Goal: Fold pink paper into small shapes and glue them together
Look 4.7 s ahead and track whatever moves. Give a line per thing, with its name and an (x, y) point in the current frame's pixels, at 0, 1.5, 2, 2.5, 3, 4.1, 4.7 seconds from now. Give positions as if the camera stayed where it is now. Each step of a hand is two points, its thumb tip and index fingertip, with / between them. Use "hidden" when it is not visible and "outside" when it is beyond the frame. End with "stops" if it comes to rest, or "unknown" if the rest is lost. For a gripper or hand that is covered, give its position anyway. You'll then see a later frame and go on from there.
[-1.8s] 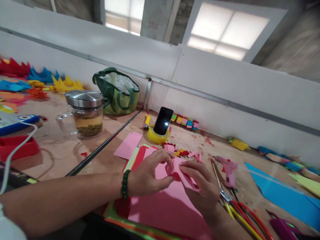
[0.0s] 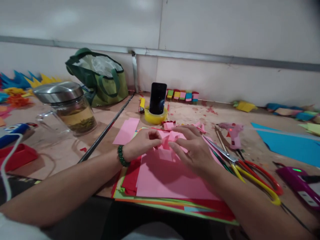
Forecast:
small folded pink paper box: (167, 146) (169, 152) (172, 154) (170, 143) (170, 144) (168, 155) (168, 155)
left hand: (163, 144)/(161, 144) (167, 144)/(172, 145) (174, 150)/(180, 149) (167, 146)/(165, 141) (171, 149)/(166, 143) (162, 153)/(166, 153) (164, 153)/(166, 152)
right hand: (172, 143)/(172, 151) (173, 142)/(173, 144) (177, 143)/(177, 148) (179, 142)/(178, 147) (179, 140)/(179, 146) (176, 148)/(175, 153) (174, 149)/(172, 154)

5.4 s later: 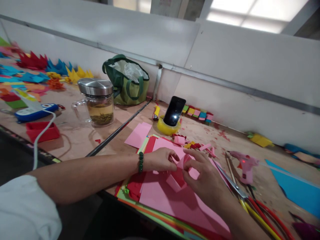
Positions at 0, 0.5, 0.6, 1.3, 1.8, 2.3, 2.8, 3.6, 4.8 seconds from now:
small folded pink paper box: (178, 173) (179, 171) (179, 171) (181, 169) (181, 169) (182, 167) (180, 167) (178, 164) (172, 164)
left hand: (175, 171)/(178, 165) (178, 168)/(174, 167) (177, 168)/(174, 166) (182, 165)/(174, 170) (182, 157)/(172, 166) (183, 174)/(174, 172) (175, 165)/(172, 169) (173, 161)/(171, 165) (167, 161)/(169, 164)
right hand: (186, 168)/(185, 173) (187, 166)/(186, 170) (187, 166)/(186, 169) (188, 165)/(187, 171) (189, 168)/(186, 173) (188, 166)/(185, 171) (185, 165)/(181, 169) (184, 165)/(182, 170) (182, 164)/(176, 165)

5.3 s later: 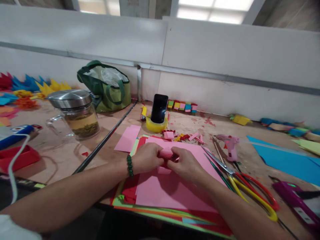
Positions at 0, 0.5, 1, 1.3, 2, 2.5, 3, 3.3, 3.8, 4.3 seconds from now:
small folded pink paper box: (166, 161) (169, 158) (176, 158) (178, 156) (165, 164) (165, 161) (165, 166) (165, 162) stops
left hand: (160, 160)/(160, 161) (171, 145)/(169, 149) (174, 151)/(183, 145) (174, 156)/(180, 147) (157, 162)/(155, 164) (156, 159)/(158, 164) (159, 159)/(163, 161) (157, 159)/(159, 163) (157, 160)/(157, 163) (159, 158)/(160, 158)
right hand: (169, 162)/(170, 163) (169, 156)/(170, 159) (178, 155)/(173, 153) (178, 154)/(172, 152) (169, 162)/(173, 165) (173, 162)/(168, 164) (165, 159)/(165, 164) (174, 161)/(166, 158) (172, 161)/(175, 164) (173, 159)/(177, 163)

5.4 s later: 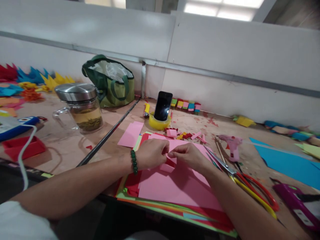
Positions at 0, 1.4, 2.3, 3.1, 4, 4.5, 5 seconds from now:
small folded pink paper box: (169, 163) (172, 155) (169, 164) (172, 155) (174, 158) (176, 154) (170, 145)
left hand: (164, 155)/(165, 155) (167, 155)/(175, 155) (164, 157)/(167, 161) (171, 136)/(176, 143) (178, 144)/(182, 151) (185, 165)/(184, 139) (171, 133)/(175, 144)
right hand: (168, 154)/(172, 161) (175, 152)/(172, 154) (172, 157)/(168, 162) (177, 150)/(175, 153) (181, 155)/(175, 156) (176, 155)/(173, 148) (179, 147)/(180, 142)

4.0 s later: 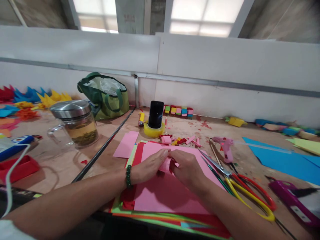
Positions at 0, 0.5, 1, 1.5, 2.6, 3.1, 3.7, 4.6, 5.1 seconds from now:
small folded pink paper box: (167, 165) (169, 161) (163, 152) (163, 157) (161, 154) stops
left hand: (169, 151)/(175, 157) (177, 171)/(175, 145) (162, 140)/(168, 150) (164, 144)/(171, 156) (160, 142)/(162, 156) (161, 143)/(163, 156) (162, 143)/(163, 155) (160, 142)/(161, 157) (159, 140)/(164, 154)
right hand: (175, 161)/(169, 163) (170, 162)/(167, 155) (170, 154)/(171, 149) (163, 163)/(166, 168) (166, 158)/(164, 156) (164, 158)/(163, 158) (164, 159)/(162, 161) stops

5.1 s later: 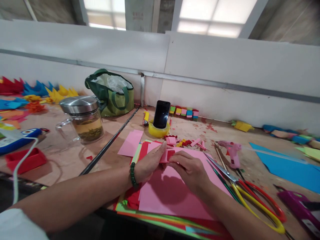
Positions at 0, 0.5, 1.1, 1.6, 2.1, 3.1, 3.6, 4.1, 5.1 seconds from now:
small folded pink paper box: (167, 157) (167, 158) (168, 158) (172, 153) (168, 158) (169, 160) (166, 169) (168, 171) (178, 166)
left hand: (167, 141)/(170, 155) (166, 139)/(174, 150) (170, 144)/(175, 151) (171, 148)/(173, 144) (170, 145)/(175, 149) (170, 170)/(173, 152) (167, 172)/(176, 157) (167, 180)/(180, 151) unknown
right hand: (170, 162)/(168, 165) (168, 163)/(165, 167) (175, 164)/(169, 170) (172, 159)/(174, 165) (169, 165)/(168, 170) (171, 168)/(177, 173) (174, 168)/(172, 173) (177, 171)/(174, 175) (170, 123)/(163, 117)

